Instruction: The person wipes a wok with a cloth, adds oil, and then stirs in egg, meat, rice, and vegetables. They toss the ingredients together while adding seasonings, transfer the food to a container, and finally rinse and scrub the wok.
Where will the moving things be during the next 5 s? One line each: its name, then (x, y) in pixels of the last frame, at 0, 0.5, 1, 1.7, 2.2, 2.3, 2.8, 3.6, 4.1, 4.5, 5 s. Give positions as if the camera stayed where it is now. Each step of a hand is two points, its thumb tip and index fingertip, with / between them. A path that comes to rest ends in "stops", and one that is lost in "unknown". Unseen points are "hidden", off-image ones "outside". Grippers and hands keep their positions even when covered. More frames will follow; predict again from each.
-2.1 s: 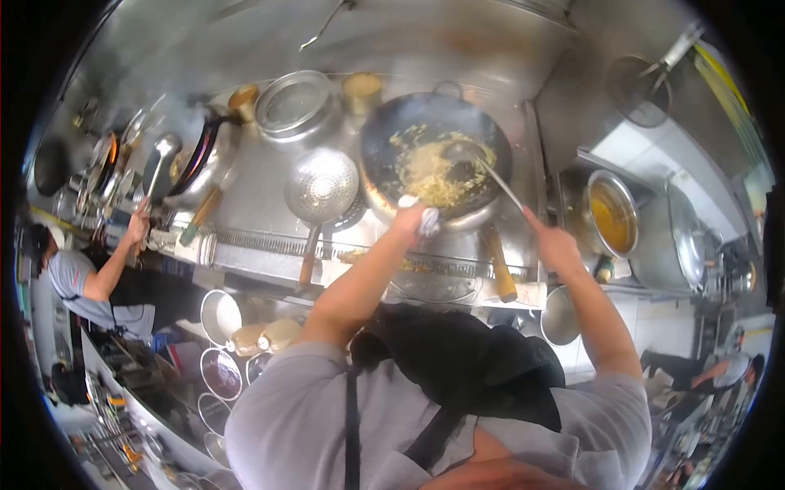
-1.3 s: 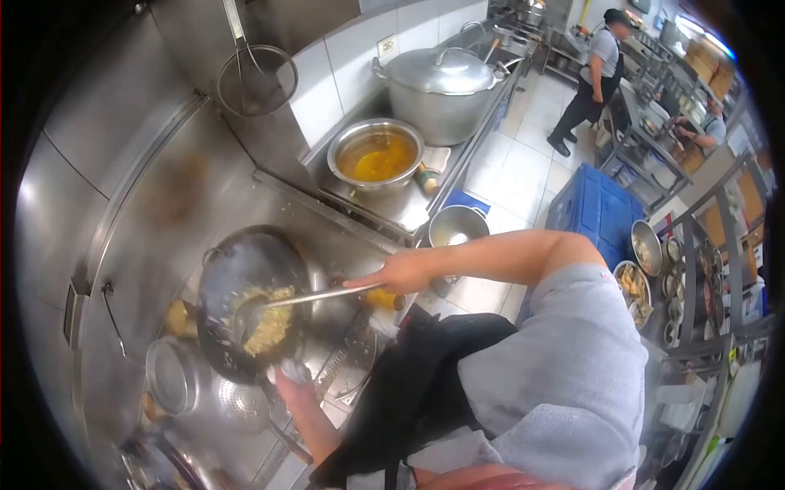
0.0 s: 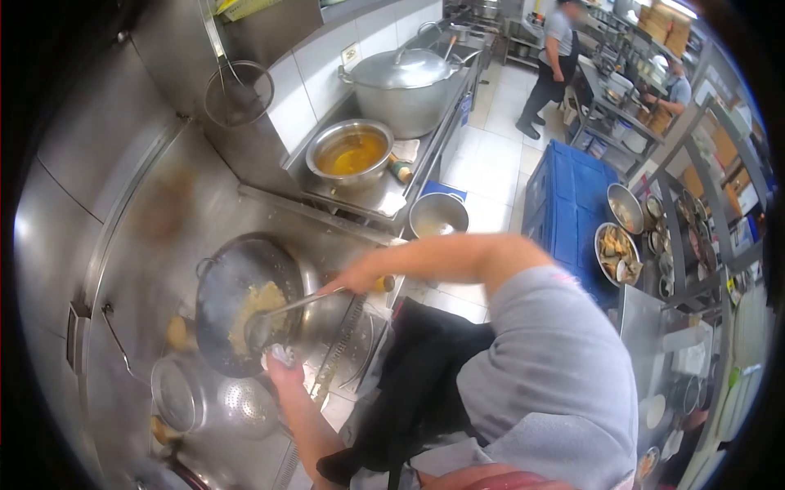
black wok: (250, 305) (256, 339) (242, 327) (320, 336) (312, 339) (315, 343) (459, 329) (613, 234) (628, 261) (631, 275) (636, 254)
long steel ladle: (298, 304) (332, 327) (362, 262) (479, 211) (488, 213) (473, 216) (533, 298) (672, 279) (668, 313) (663, 331) (668, 312)
white cloth: (280, 356) (300, 408) (280, 381) (382, 382) (354, 370) (371, 373) (504, 372) (593, 278) (591, 317) (608, 299) (594, 301)
left hand: (272, 355)/(279, 349) (276, 399)/(284, 396) (257, 367)/(262, 358) (351, 381)/(360, 368) (335, 374)/(347, 360) (366, 370)/(362, 362) (489, 370)/(497, 365) (596, 263)/(601, 266) (596, 321)/(594, 310) (608, 301)/(610, 302) (601, 303)/(600, 297)
right hand: (354, 289)/(317, 293) (427, 331)/(386, 320) (448, 297)/(414, 270) (548, 244)/(518, 221) (555, 245)/(524, 217) (536, 248)/(505, 218) (563, 278)/(534, 284) (682, 313)/(672, 292) (671, 339)/(666, 323) (670, 352)/(660, 338) (670, 337)/(666, 325)

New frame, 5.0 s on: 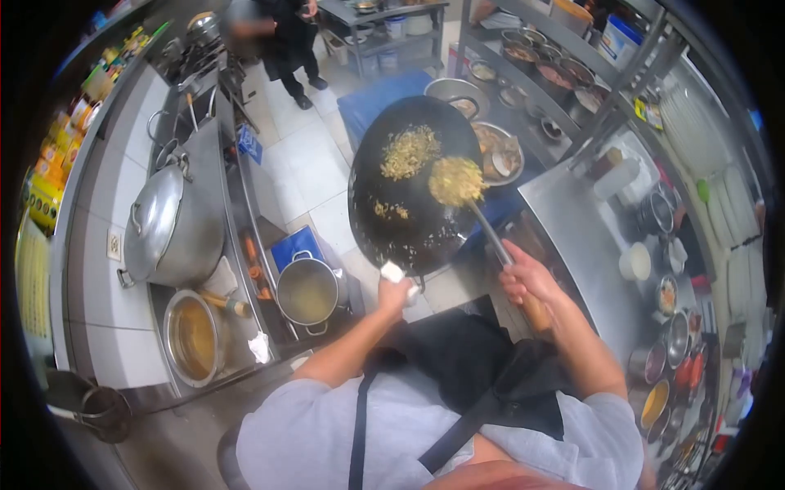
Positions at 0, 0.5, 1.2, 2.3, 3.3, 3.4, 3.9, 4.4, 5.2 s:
black wok: (415, 186) (459, 213) (468, 224) (455, 206) (477, 208) (488, 214) (513, 237) (522, 239) (392, 282)
long steel ladle: (488, 233) (525, 291) (567, 330) (471, 254) (517, 264) (524, 297) (566, 300) (579, 308) (465, 310)
white cloth: (399, 279) (406, 275) (395, 274) (406, 262) (439, 272) (444, 271) (472, 290) (483, 286) (371, 359)
left hand: (408, 274)/(405, 266) (413, 274)/(415, 276) (404, 270)/(407, 273) (415, 262)/(415, 261) (445, 271)/(445, 266) (452, 272)/(451, 267) (482, 287)/(483, 286) (493, 281)/(493, 281) (371, 345)/(376, 351)
right hand: (507, 267)/(503, 241) (539, 343)/(536, 317) (530, 372)/(560, 350) (489, 333)/(495, 300) (525, 336)/(533, 304) (549, 359)/(548, 332) (593, 354)/(588, 331) (604, 359)/(600, 336) (508, 359)/(498, 328)

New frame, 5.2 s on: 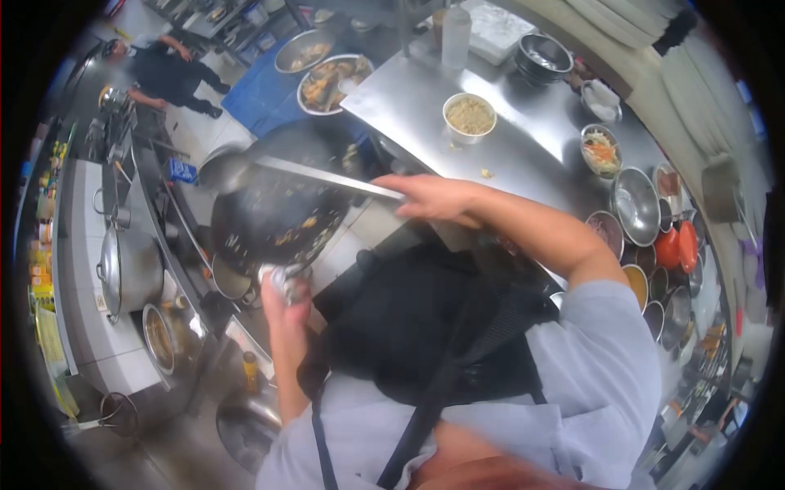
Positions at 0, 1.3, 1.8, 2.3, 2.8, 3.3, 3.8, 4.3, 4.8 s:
black wok: (287, 202) (363, 231) (347, 224) (219, 379) (264, 460) (255, 451) stops
long steel ladle: (321, 176) (463, 221) (417, 257) (230, 361) (247, 422) outside outside outside (205, 465)
white cloth: (280, 281) (327, 294) (320, 299) (270, 439) (281, 469) (302, 460) (335, 444) (333, 457) (333, 457)
left hand: (275, 266)/(280, 270) (334, 284)/(336, 288) (321, 291)/(327, 292) (266, 433)/(269, 424) (276, 466)/(274, 463) (294, 451)/(301, 450) (335, 434)/(342, 446) (361, 472)/(372, 469) (317, 488)/outside
right hand: (409, 217)/(381, 186) (472, 310)/(478, 273) (456, 327)/(451, 294) (271, 317)/(241, 320) (242, 391)/(238, 395) (251, 483)/(257, 489) outside outside (195, 470)/(197, 464)

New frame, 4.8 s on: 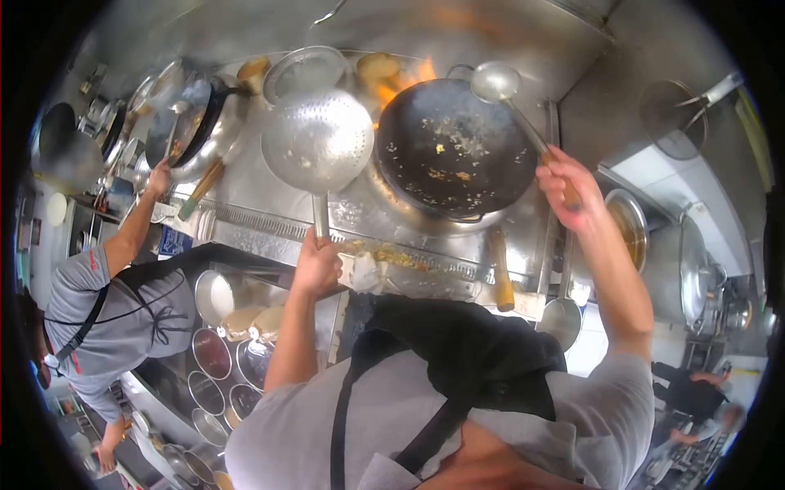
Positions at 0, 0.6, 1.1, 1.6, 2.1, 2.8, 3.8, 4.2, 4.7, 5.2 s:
black wok: (456, 149) (456, 149) (456, 149) (456, 149) (456, 149) (456, 149) (456, 149) (456, 149) (442, 141) (440, 143)
long steel ladle: (527, 129) (521, 172) (412, 96) (313, 93) (471, 98) (518, 147) (529, 267) stops
white cloth: (363, 272) (363, 272) (363, 272) (363, 272) hidden hidden (366, 265) (381, 239) (371, 160) (353, 146)
perforated steel skimmer: (318, 143) (453, 132) (329, 114) (288, 199) (392, 97) (424, 106) (324, 179) stops
bamboo wok brush: (500, 272) (500, 272) (500, 272) (500, 272) (500, 272) (500, 272) (500, 272) (499, 268) (534, 201) (427, 177)
left hand: (340, 245)/(334, 229) (452, 209)/(443, 191) (341, 234)/(314, 199) (298, 309)/(279, 274) (393, 184)/(384, 165) (418, 215)/(399, 172) (374, 274)/(355, 253) (379, 228)/(382, 227) (384, 167)/(369, 167) (376, 164)/(359, 157)
right hand: (553, 165)/(547, 146) (538, 248)/(545, 211) (418, 146)/(425, 114) (317, 89)/(315, 92) (500, 145)/(487, 119) (543, 220)/(545, 184) (517, 329)/(530, 305) (503, 296)/(513, 273) (541, 247)/(545, 214) (437, 184)/(438, 168)

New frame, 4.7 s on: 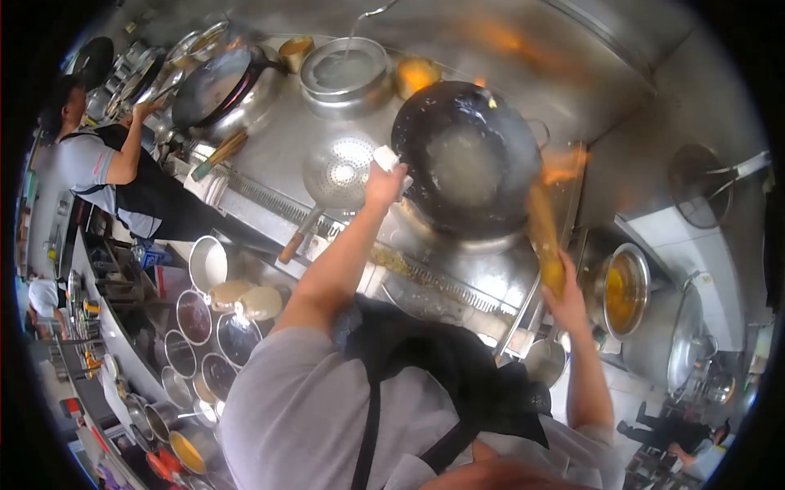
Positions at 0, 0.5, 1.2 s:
bamboo wok brush: (545, 239) (438, 188) (418, 161)
left hand: (403, 173)/(388, 170) (396, 168)/(380, 158) (398, 164)/(376, 155)
right hand: (541, 287)/(553, 255) (452, 201)/(457, 186) (440, 185)/(444, 170)

